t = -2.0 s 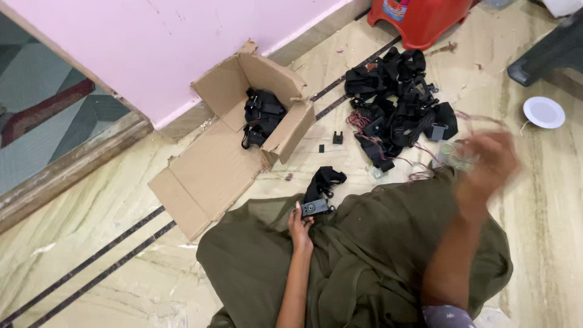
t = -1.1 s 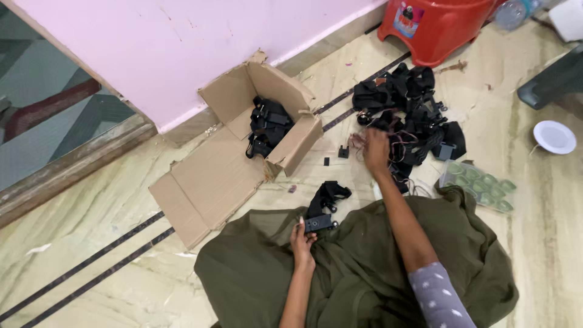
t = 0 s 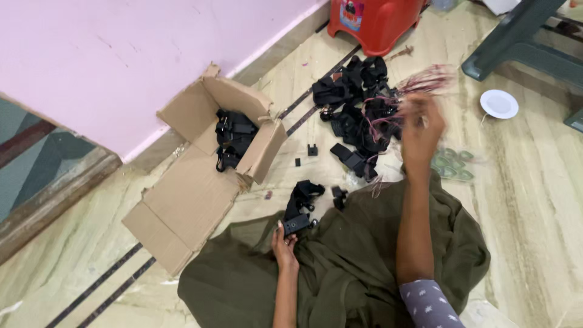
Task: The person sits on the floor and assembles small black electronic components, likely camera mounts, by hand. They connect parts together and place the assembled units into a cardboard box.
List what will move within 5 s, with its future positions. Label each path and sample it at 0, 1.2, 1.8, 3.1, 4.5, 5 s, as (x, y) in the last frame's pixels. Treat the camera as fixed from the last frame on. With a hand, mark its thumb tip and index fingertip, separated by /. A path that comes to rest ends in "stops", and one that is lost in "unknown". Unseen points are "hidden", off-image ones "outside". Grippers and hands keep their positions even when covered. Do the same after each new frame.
tangled red cord: (401, 102) (456, 158) (461, 169) stops
right hand: (408, 109)/(409, 103) (446, 134)/(458, 132) (378, 144)/(382, 131) (310, 211)/(305, 202) (312, 210)/(309, 207) (306, 214)/(303, 210)

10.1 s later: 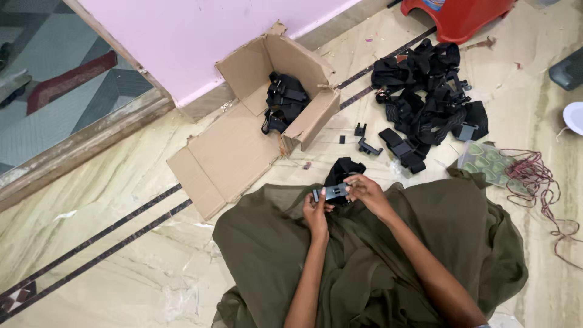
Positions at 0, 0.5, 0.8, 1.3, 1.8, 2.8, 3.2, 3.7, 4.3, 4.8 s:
right hand: (347, 188)/(345, 179) (361, 182)/(354, 176) (353, 185)/(350, 176) (354, 180)/(352, 172) (358, 185)/(353, 173) (358, 186)/(355, 173) (365, 184)/(359, 172) (356, 182)/(358, 172) stops

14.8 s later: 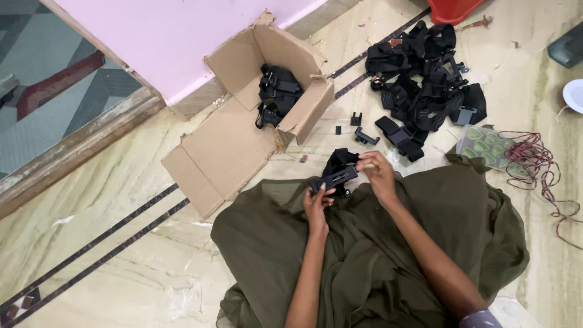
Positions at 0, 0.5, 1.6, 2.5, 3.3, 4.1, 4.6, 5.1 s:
black phone clamp mount with strap: (334, 179) (333, 179) (336, 179) (336, 180) (337, 181) (338, 182) (321, 192) (325, 194)
left hand: (322, 185)/(322, 187) (319, 187)/(319, 187) (321, 187)/(321, 187) (322, 188)/(321, 190) (322, 188)/(323, 191) (323, 190)/(323, 187) (300, 193)/(304, 191) (305, 192)/(306, 187)
right hand: (362, 165)/(361, 159) (364, 164)/(366, 156) (368, 168)/(369, 160) (364, 170)/(364, 163) (373, 171)/(369, 159) (361, 171)/(360, 167) (360, 181)/(354, 177) (349, 189)/(348, 199)

